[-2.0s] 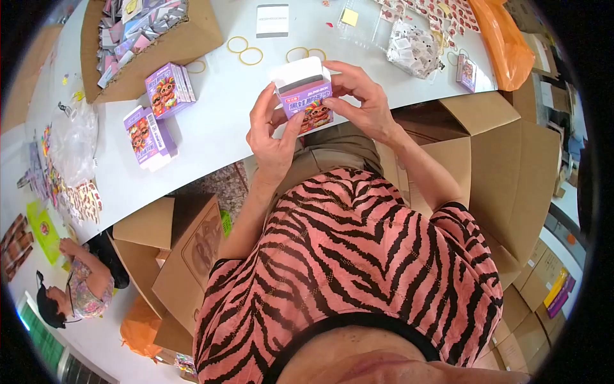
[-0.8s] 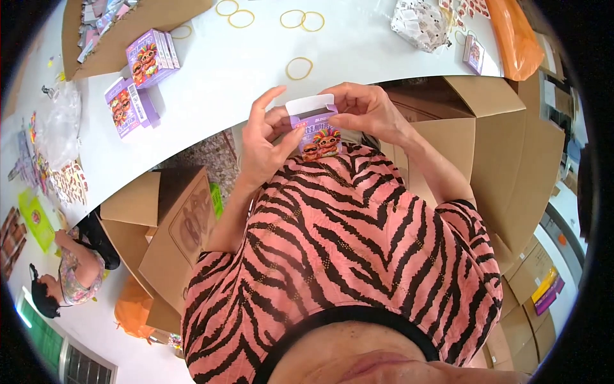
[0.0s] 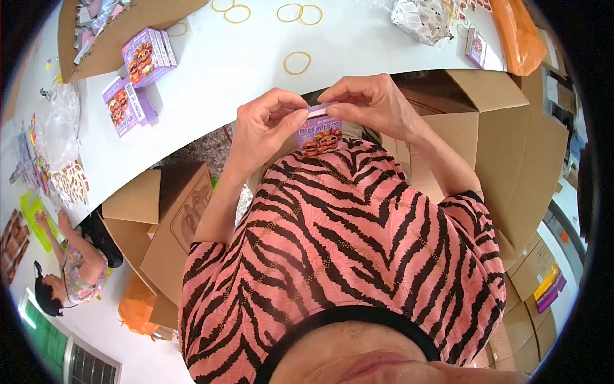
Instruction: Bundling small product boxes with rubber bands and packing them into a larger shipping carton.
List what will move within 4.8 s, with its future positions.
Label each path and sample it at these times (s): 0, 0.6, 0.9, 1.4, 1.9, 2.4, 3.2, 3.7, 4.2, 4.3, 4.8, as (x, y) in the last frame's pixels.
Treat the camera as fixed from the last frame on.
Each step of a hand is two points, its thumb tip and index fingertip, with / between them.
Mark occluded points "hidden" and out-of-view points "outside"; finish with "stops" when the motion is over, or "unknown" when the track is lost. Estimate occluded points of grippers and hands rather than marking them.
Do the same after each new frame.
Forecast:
purple cartoon product box: (319, 132) (323, 131) (325, 129) (325, 131) (322, 132) (323, 130) (158, 68) (130, 53) (128, 62) stops
left hand: (304, 113)/(304, 106) (312, 118)/(311, 112) (313, 122)/(311, 107) (313, 124)/(314, 105) (310, 126)/(307, 112) (309, 124)/(306, 110) (204, 67)/(150, 53) (159, 45)/(123, 50) (140, 94)/(106, 107) (146, 92)/(111, 103) (151, 91)/(109, 102)
right hand: (329, 111)/(323, 104) (341, 114)/(336, 112) (346, 114)/(338, 110) (335, 122)/(324, 110) (334, 124)/(323, 113) (342, 120)/(332, 102) (253, 56)/(238, 39) (290, 69)/(282, 66) (297, 73)/(287, 71) stops

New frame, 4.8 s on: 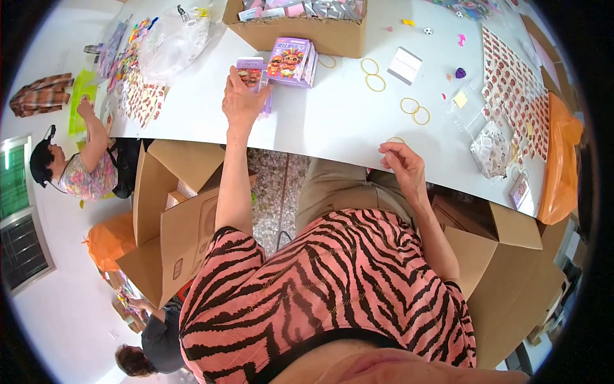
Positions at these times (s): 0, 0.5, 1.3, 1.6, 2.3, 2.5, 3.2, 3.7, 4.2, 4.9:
purple cartoon product box: (250, 79) (238, 83) (388, 154) (400, 149) (398, 153) (399, 151) (389, 180) (389, 187) (389, 189) (395, 193)
left hand: (270, 90)/(232, 70) (257, 89)/(207, 71) (376, 137)/(402, 129) (389, 124)/(411, 128) (413, 165)/(408, 135) (410, 161)/(401, 129) (389, 174)/(384, 153) (395, 196)/(398, 182) (396, 195)/(398, 186) (398, 206)/(402, 192)
right hand: (388, 155)/(381, 149) (388, 153)/(382, 147) (415, 146)/(414, 118) (425, 145)/(422, 125) (413, 158)/(412, 135) (413, 156)/(411, 140) (405, 170)/(402, 163) (405, 181)/(415, 157) (402, 177)/(397, 161) (413, 174)/(404, 162)

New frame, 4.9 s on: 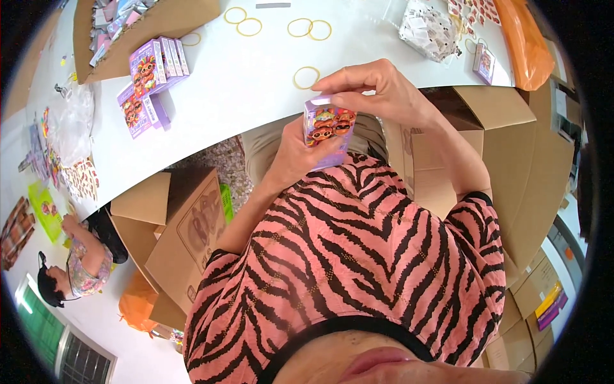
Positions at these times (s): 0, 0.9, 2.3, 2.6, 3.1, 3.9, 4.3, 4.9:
purple cartoon product box: (329, 130) (324, 130) (318, 130) (316, 121) (318, 127) (317, 146) (300, 135) (286, 70)
left hand: (340, 140)/(340, 122) (336, 135)/(338, 121) (329, 133)/(328, 118) (326, 122)/(324, 108) (308, 109)/(323, 106) (306, 122)/(303, 107) (277, 104)/(282, 105) (278, 88)/(262, 67)
right hand: (333, 101)/(316, 94) (345, 102)/(321, 91) (337, 108)/(326, 99) (329, 104)/(315, 90) (327, 100)/(309, 89) (329, 118)/(316, 102) (329, 121)/(312, 100) (300, 77)/(297, 57)

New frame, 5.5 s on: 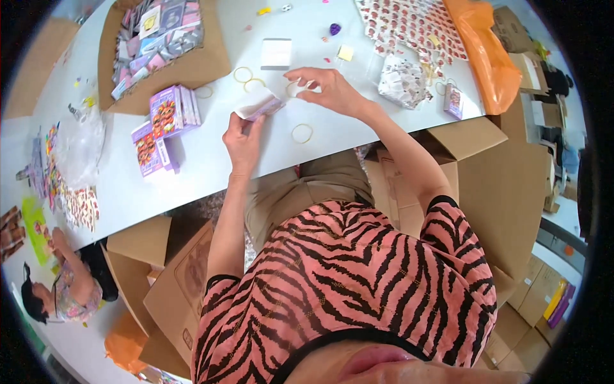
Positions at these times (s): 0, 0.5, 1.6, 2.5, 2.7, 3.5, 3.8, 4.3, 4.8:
purple cartoon product box: (259, 105) (270, 109) (260, 111) (275, 108) (278, 109) (281, 107) (282, 112) (284, 113) (285, 105)
white card with gray borders: (276, 54) (276, 54) (276, 54) (276, 54) (276, 54) (276, 54) (276, 54) (275, 56) (277, 66)
small clear sticker packet: hidden hidden (391, 65) (364, 60) (282, 100) hidden hidden hidden hidden
left hand: (261, 118)/(252, 113) (268, 120)/(259, 113) (260, 122)/(250, 109) (272, 120)/(263, 112) (274, 121)/(265, 112) (275, 123)/(265, 112) (276, 127)/(267, 116) (277, 128)/(267, 116) (277, 122)/(266, 110)
right hand: (300, 97)/(288, 78) (380, 34)/(376, 26) (388, 71)/(387, 57) (367, 56)/(367, 52) (298, 91)/(297, 84) (332, 29)/(327, 21) (315, 8)/outside (284, 61)/(277, 39) (286, 59)/(285, 43)

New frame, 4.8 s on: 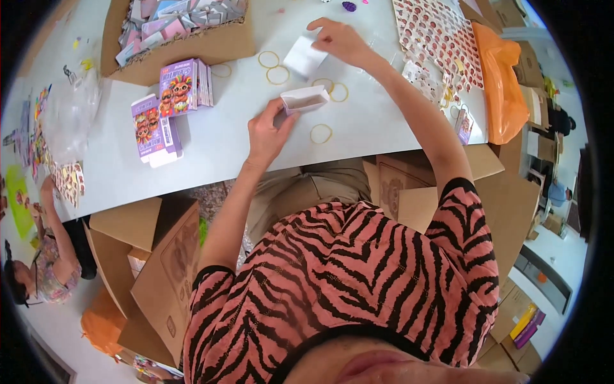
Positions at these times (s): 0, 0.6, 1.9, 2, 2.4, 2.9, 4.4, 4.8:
purple cartoon product box: (305, 100) (309, 99) (303, 106) (303, 107) (302, 114) (303, 112) (303, 99) (305, 102)
white card with gray borders: (305, 58) (308, 111) hidden hidden hidden hidden hidden hidden
small pink plastic toy: hidden hidden hidden hidden hidden outside (299, 101) (301, 105)
right hand: (313, 51)/(315, 34) (337, 94)/(327, 89) outside outside outside outside (318, 102)/(305, 94) (348, 28)/(342, 11)

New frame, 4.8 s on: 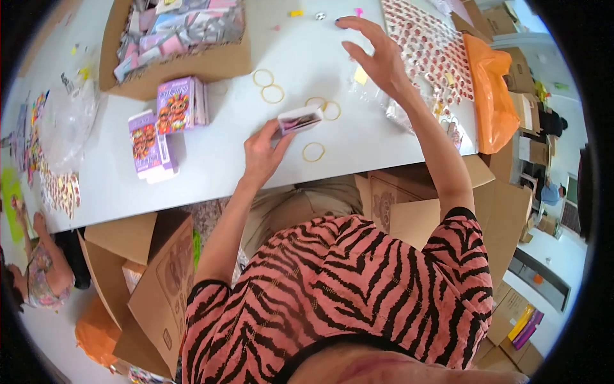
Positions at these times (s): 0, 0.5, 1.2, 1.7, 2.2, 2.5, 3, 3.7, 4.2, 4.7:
purple cartoon product box: (300, 120) (301, 123) (303, 124) (297, 123) (298, 122) (298, 122) (301, 121) (302, 120) (318, 155) (323, 204)
miniature soccer ball: (320, 15) (320, 15) (324, 16) (312, 116) (312, 121) (308, 123) hidden hidden hidden hidden
left hand: (289, 135)/(283, 123) (290, 138)/(282, 125) (290, 137)/(284, 125) (292, 137)/(284, 123) (290, 135)/(286, 121) (294, 133)/(286, 119) (291, 134)/(286, 121) (293, 133)/(285, 119) (310, 169)/(304, 149) (315, 208)/(305, 182)
right hand: (345, 47)/(339, 30) (340, 28)/(338, 16) (324, 20)/(318, 9) (317, 120)/(312, 101) (319, 127)/(315, 116) (319, 130)/(313, 121) (322, 136)/(309, 121) (315, 131)/(306, 120) (334, 157)/(333, 129) (336, 200)/(331, 182)

